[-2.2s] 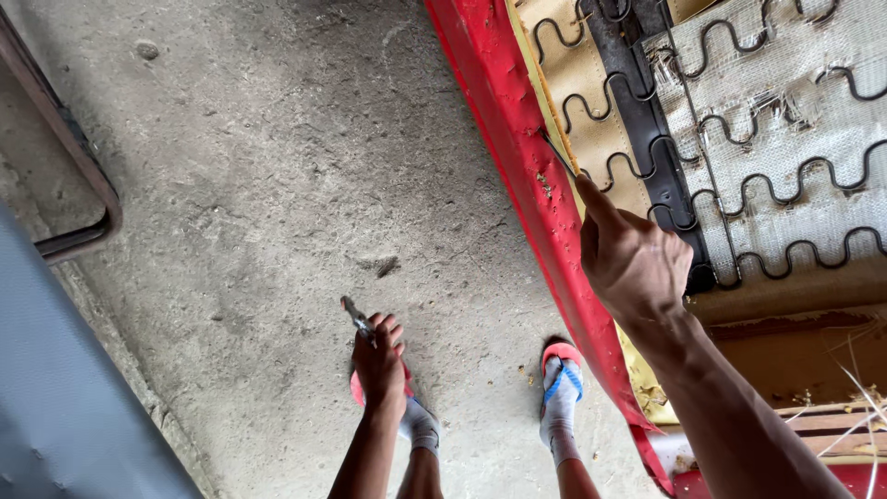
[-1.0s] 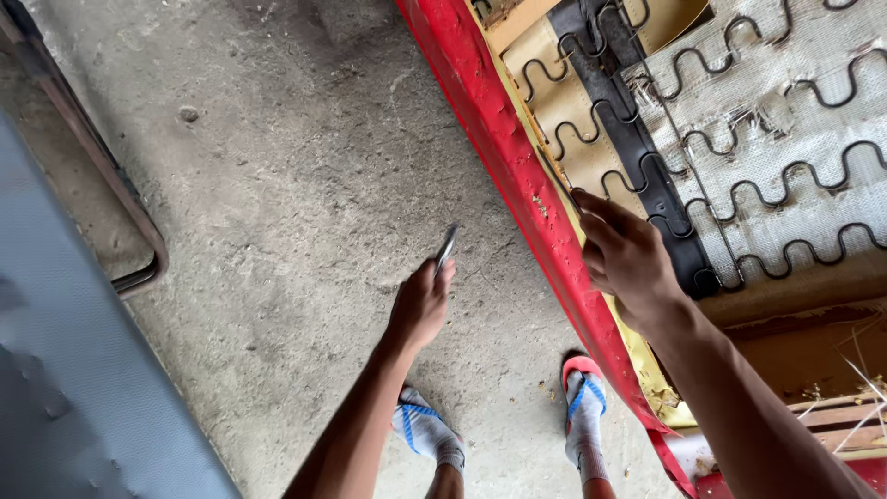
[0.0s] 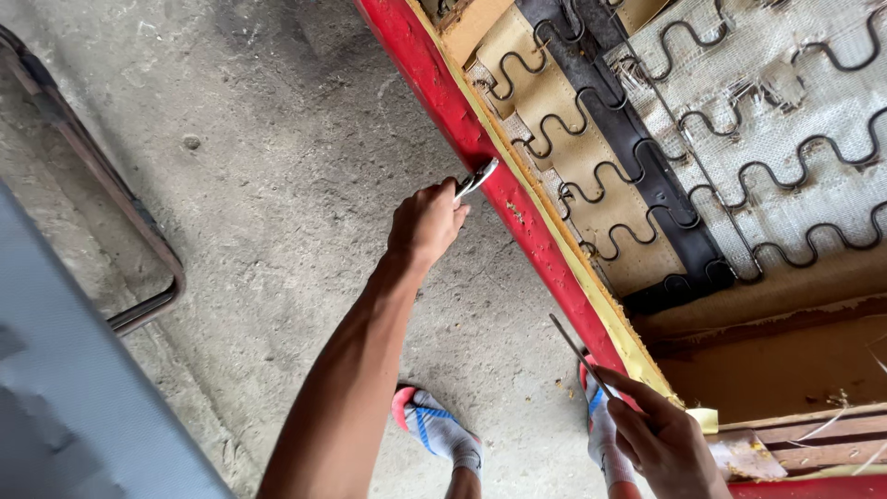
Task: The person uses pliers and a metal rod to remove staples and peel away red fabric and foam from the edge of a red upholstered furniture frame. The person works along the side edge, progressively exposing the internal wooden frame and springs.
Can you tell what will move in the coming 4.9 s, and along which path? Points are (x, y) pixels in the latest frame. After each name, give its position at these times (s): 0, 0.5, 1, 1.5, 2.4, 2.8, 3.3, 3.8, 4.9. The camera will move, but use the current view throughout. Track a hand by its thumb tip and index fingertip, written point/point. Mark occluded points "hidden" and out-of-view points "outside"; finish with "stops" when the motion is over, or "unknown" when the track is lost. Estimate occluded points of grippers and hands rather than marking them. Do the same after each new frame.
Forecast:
red-handled pliers: (462, 190) (486, 191) (477, 184) (472, 184) (448, 297) (405, 351) (397, 386) (425, 398) (469, 165)
thin metal rod: (581, 356) (578, 301) (573, 332) (574, 333) (534, 150) (554, 153) (565, 171) (565, 177) (559, 254)
left hand: (466, 203)/(455, 199) (474, 207)/(472, 191) (464, 195)/(455, 159) (453, 192)/(445, 189) (442, 276)/(463, 266) (398, 334)/(409, 326) (389, 368)/(405, 360) (422, 379)/(433, 371) (465, 187)/(461, 178)
right hand: (613, 409)/(599, 374) (606, 353)/(599, 319) (602, 386)/(595, 353) (608, 390)/(598, 355) (577, 196)/(557, 167) (590, 197)/(574, 169) (595, 228)/(581, 185) (581, 207)/(577, 185) (585, 296)/(573, 277)

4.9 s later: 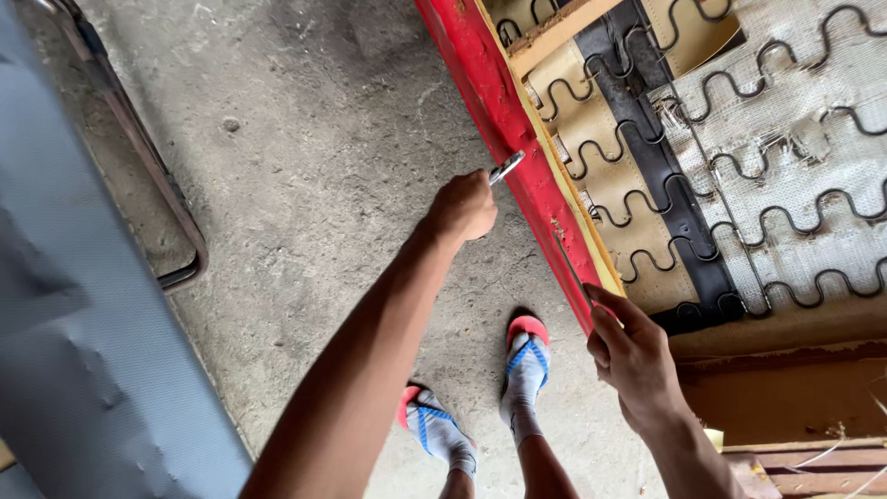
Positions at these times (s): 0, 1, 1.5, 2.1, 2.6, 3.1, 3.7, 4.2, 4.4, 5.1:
red-handled pliers: (492, 177) (464, 215) (501, 217) (483, 253) (497, 295) (505, 279) (479, 247) (480, 247) (482, 245) (489, 276)
thin metal rod: (574, 272) (588, 302) (590, 226) (587, 272) (547, 286) (565, 296) (570, 323) (565, 330) (564, 330) (568, 218)
left hand: (487, 198)/(483, 189) (451, 223)/(453, 219) (504, 223)/(499, 214) (504, 249)/(500, 262) (500, 283)/(525, 293) (526, 284)/(541, 288) (491, 259)/(490, 265) (493, 241)/(502, 259) (494, 234)/(502, 260) (499, 279)/(502, 289)
right hand: (596, 315)/(584, 295) (612, 353)/(601, 331) (612, 285)/(613, 253) (577, 312)/(572, 332) (518, 331)/(536, 337) (518, 342)/(531, 349) (529, 362)/(545, 363) (527, 371)/(546, 381) (528, 372)/(549, 384) (586, 268)/(589, 240)

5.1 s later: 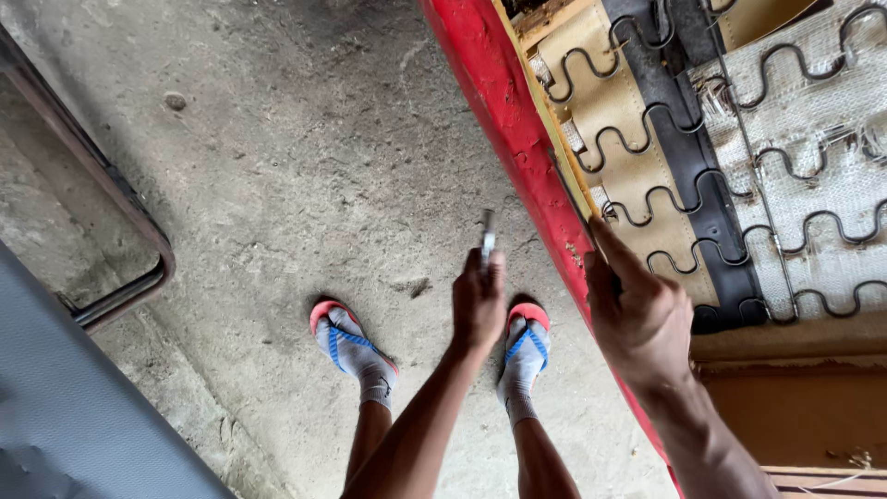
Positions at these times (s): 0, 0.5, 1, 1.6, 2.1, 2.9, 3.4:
red-handled pliers: (486, 255) (406, 298) (389, 336) (399, 349) (407, 318) (469, 158) (464, 167)
thin metal rod: (577, 207) (576, 180) (579, 194) (566, 181) (552, 160) (567, 291) (556, 319)
left hand: (497, 259)/(499, 267) (412, 282)/(427, 291) (392, 325)/(409, 332) (405, 337)/(419, 342) (417, 309)/(426, 311) (467, 166)/(456, 159) (474, 186)/(451, 164)
right hand: (595, 264)/(599, 230) (602, 253)/(599, 203) (593, 273)/(595, 215) (587, 238)/(585, 199) (577, 198)/(557, 175) (591, 345)/(578, 314) (577, 363)/(564, 333)

